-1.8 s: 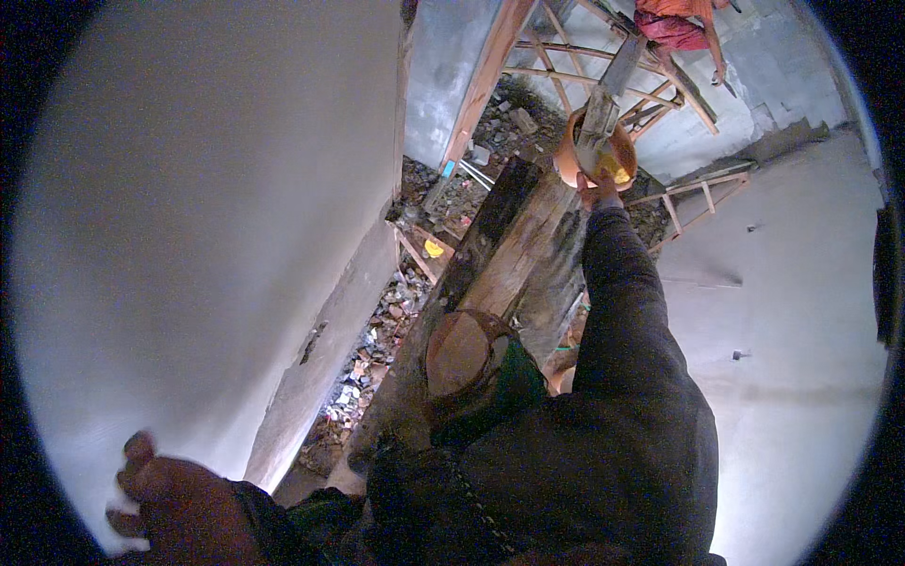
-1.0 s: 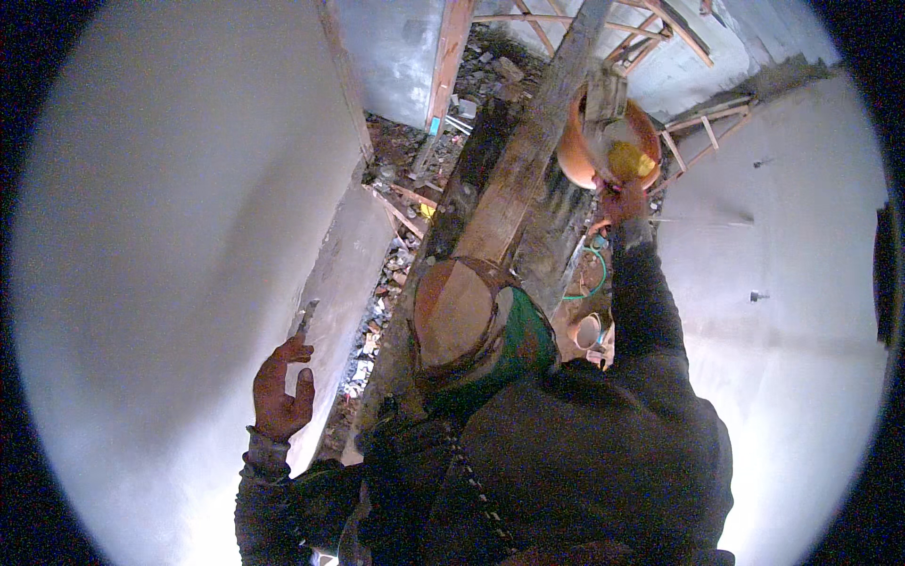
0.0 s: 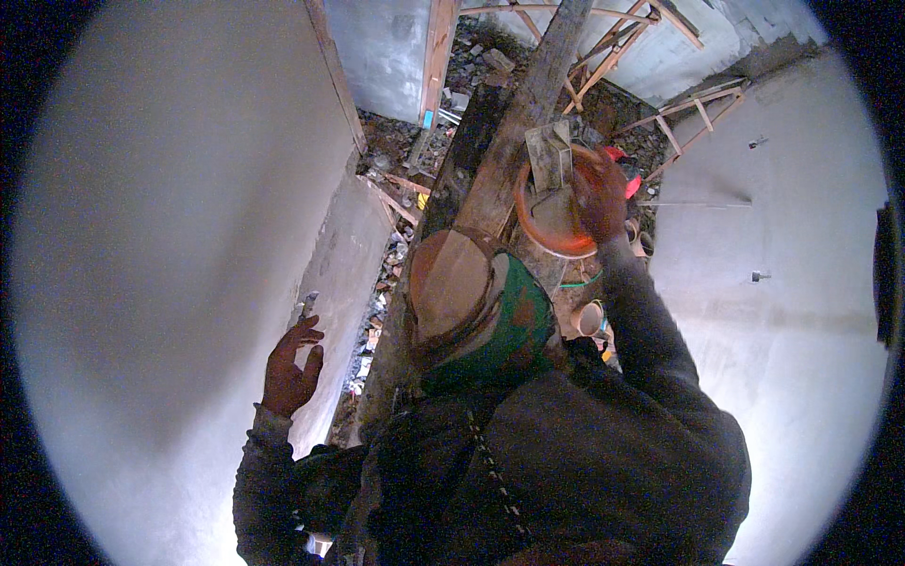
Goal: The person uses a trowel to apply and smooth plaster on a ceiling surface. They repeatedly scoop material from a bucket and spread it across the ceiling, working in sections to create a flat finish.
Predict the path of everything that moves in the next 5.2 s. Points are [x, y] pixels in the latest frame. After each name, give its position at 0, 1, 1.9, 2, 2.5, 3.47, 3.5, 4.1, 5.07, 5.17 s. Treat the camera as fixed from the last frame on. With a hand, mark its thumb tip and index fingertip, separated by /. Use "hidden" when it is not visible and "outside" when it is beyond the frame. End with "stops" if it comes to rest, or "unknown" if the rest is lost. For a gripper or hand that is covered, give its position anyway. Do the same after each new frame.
blue-edged plastering trowel: [550, 156] [560, 178] hidden hidden hidden hidden hidden hidden [358, 251] [351, 287]
left hand: [320, 349]/[317, 319] [346, 358]/[342, 331] [344, 354]/[342, 328] [347, 352]/[344, 326] [345, 347]/[342, 321] [346, 351]/[343, 325] [345, 352]/[343, 325] [354, 357]/[352, 330] [415, 422]/[415, 414] [403, 424]/[403, 415]
right hand: [576, 182]/[593, 149] [572, 164]/[570, 156] [555, 197]/[555, 192] [553, 196]/[553, 191] [539, 196]/[539, 190] [546, 178]/[548, 173] [546, 178]/[547, 172] [566, 164]/[566, 158] [364, 249]/[358, 238] [342, 269]/[348, 263]

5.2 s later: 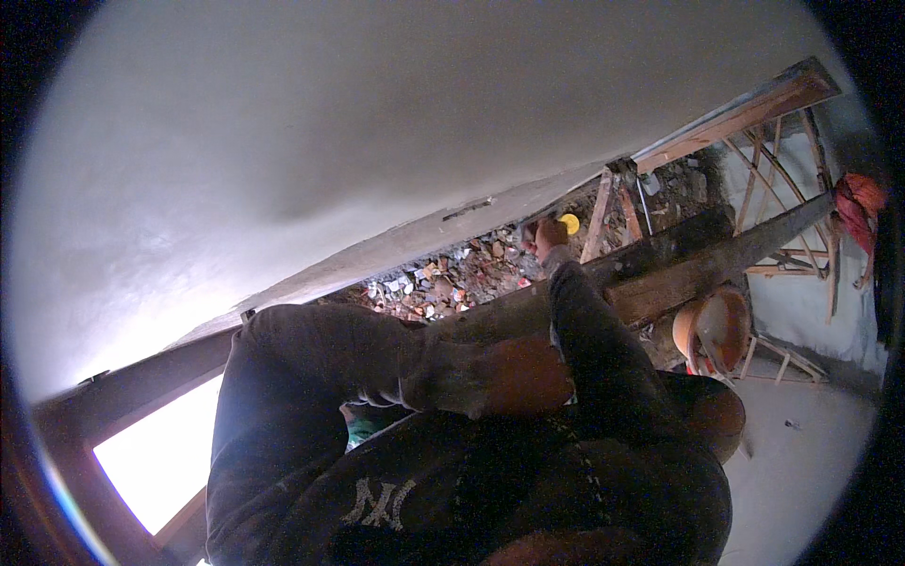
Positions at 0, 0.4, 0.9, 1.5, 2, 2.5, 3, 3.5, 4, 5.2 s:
blue-edged plastering trowel: [527, 236] [540, 194] [525, 183] [434, 218] [483, 194] [517, 195] [610, 101] [624, 59] hidden outside
left hand: [553, 398]/[552, 388] [551, 387]/[554, 376] [549, 385]/[551, 378] [541, 387]/[539, 386] [545, 386]/[544, 381] [546, 381]/[546, 374] [555, 381]/[552, 374] [556, 394]/[560, 381] [551, 386]/[563, 373] [547, 394]/[557, 379]
right hand: [536, 217]/[540, 217] [542, 196]/[554, 189] [513, 188]/[536, 181] [436, 219]/[469, 204] [475, 199]/[495, 195] [513, 192]/[526, 190] [620, 114]/[637, 110] [625, 78]/[672, 72] unknown

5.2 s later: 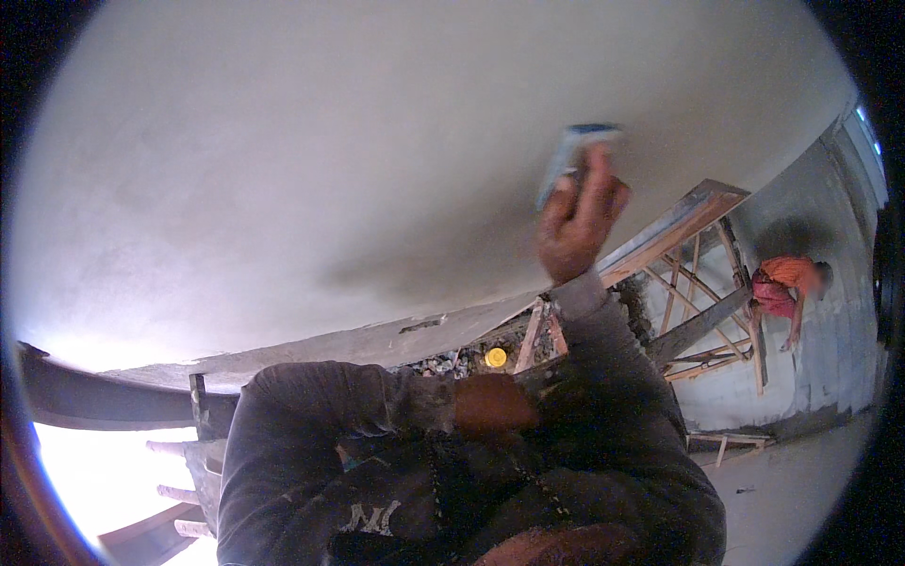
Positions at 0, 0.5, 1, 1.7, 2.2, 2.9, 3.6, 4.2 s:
blue-edged plastering trowel: [580, 161] [608, 126] [543, 180] [513, 203] [572, 189] [474, 242] [507, 227] [485, 250]
left hand: [511, 431]/[515, 421] [505, 431]/[520, 417] [504, 430]/[511, 421] [509, 435]/[509, 423] [514, 419]/[506, 413] [499, 442]/[501, 435] [509, 446]/[509, 441] [510, 448]/[511, 442]
right hand: [567, 171]/[602, 138] [596, 149]/[630, 120] [539, 195]/[563, 155] [517, 212]/[551, 182] [561, 195]/[597, 173] [461, 255]/[504, 233] [489, 245]/[528, 226] [481, 255]/[515, 232]

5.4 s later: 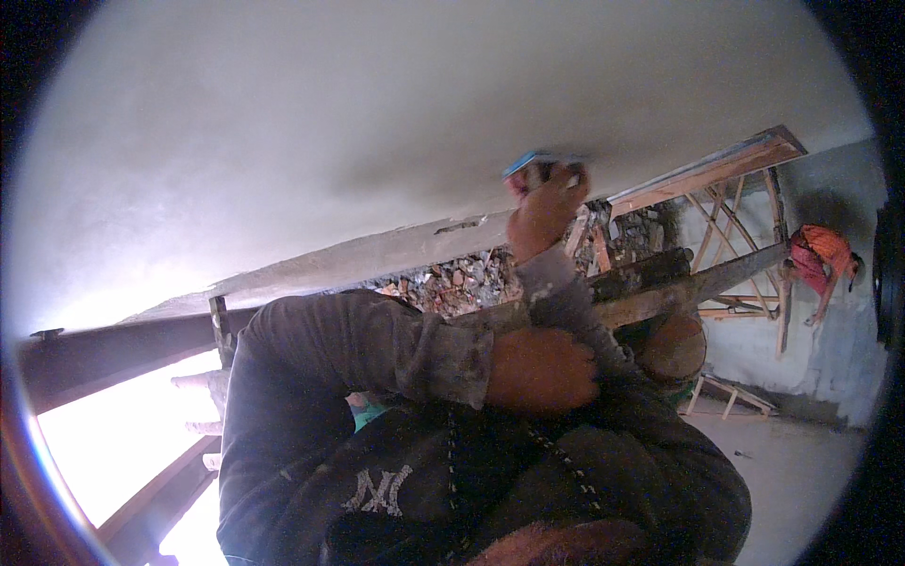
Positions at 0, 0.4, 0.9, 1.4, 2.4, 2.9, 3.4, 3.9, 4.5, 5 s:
blue-edged plastering trowel: [544, 168] [498, 198] [513, 176] [511, 170] [564, 192] [493, 204] [482, 211] [472, 219] [463, 200] [507, 190]
left hand: [569, 396]/[569, 390] [576, 393]/[578, 386] [581, 389]/[579, 386] [586, 401]/[586, 395] [578, 402]/[579, 393] [571, 391]/[572, 385] [573, 387]/[570, 382] [574, 379]/[571, 374] [583, 384]/[581, 378] [580, 385]/[578, 377]
right hand: [556, 167]/[576, 162] [496, 200]/[519, 192] [526, 179]/[518, 181] [498, 183]/[551, 166] [545, 190]/[558, 194] [484, 210]/[496, 214] [473, 212]/[486, 213] [462, 221]/[471, 218] [462, 209]/[484, 201] [495, 199]/[519, 190]

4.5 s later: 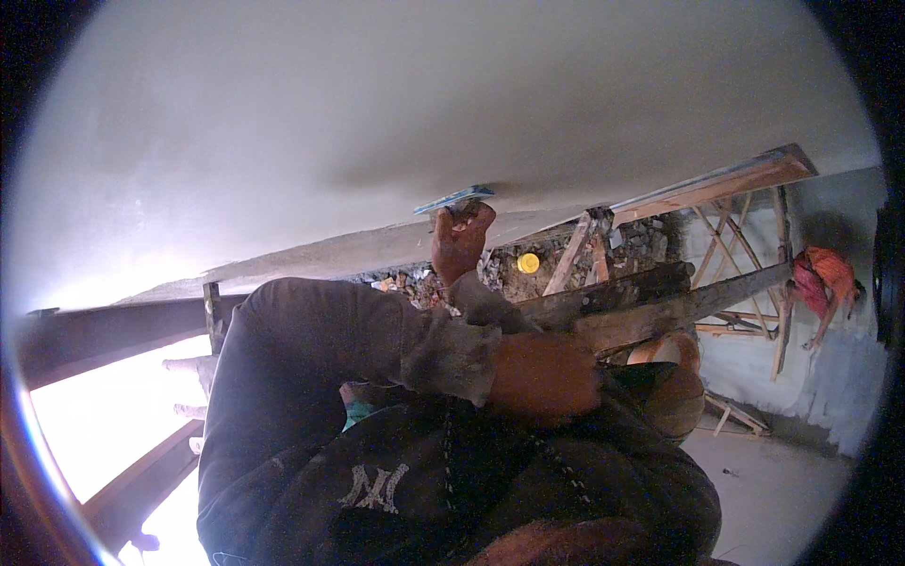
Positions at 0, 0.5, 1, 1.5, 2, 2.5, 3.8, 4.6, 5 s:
blue-edged plastering trowel: [455, 202] [500, 194] [499, 172] [478, 204] [476, 199] outside hidden hidden hidden
left hand: [562, 404]/[560, 397] [558, 404]/[558, 395] [559, 406]/[561, 400] [559, 408]/[560, 400] [567, 401]/[563, 393] [584, 452]/[616, 439] [828, 441]/[861, 403] unknown
right hand: [454, 211]/[477, 204] [488, 203]/[514, 195] [496, 184]/[534, 176] [467, 213]/[492, 203] [492, 199]/[484, 197] [600, 29]/[665, 20] unknown

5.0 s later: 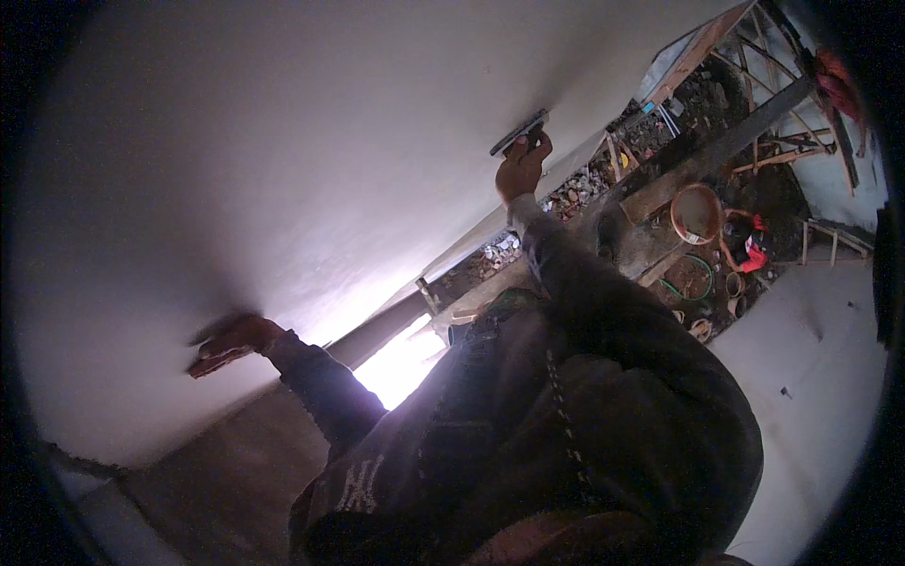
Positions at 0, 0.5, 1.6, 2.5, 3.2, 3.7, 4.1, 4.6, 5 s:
blue-edged plastering trowel: [520, 133] [496, 154] [522, 130] [512, 99] [474, 83] outside outside hidden outside
left hand: [202, 334]/[189, 360] [199, 328]/[194, 376] [209, 319]/[189, 356] [227, 289]/[211, 302] [229, 318]/[218, 311] [239, 315]/[226, 301] [241, 315]/[227, 304] [251, 308]/[235, 294] [217, 321]/[206, 348]
right hand: [520, 136]/[538, 132] [499, 154]/[511, 151] [524, 133]/[538, 124] [500, 113]/[541, 82] [461, 109]/[498, 62] [360, 18]/outside unknown

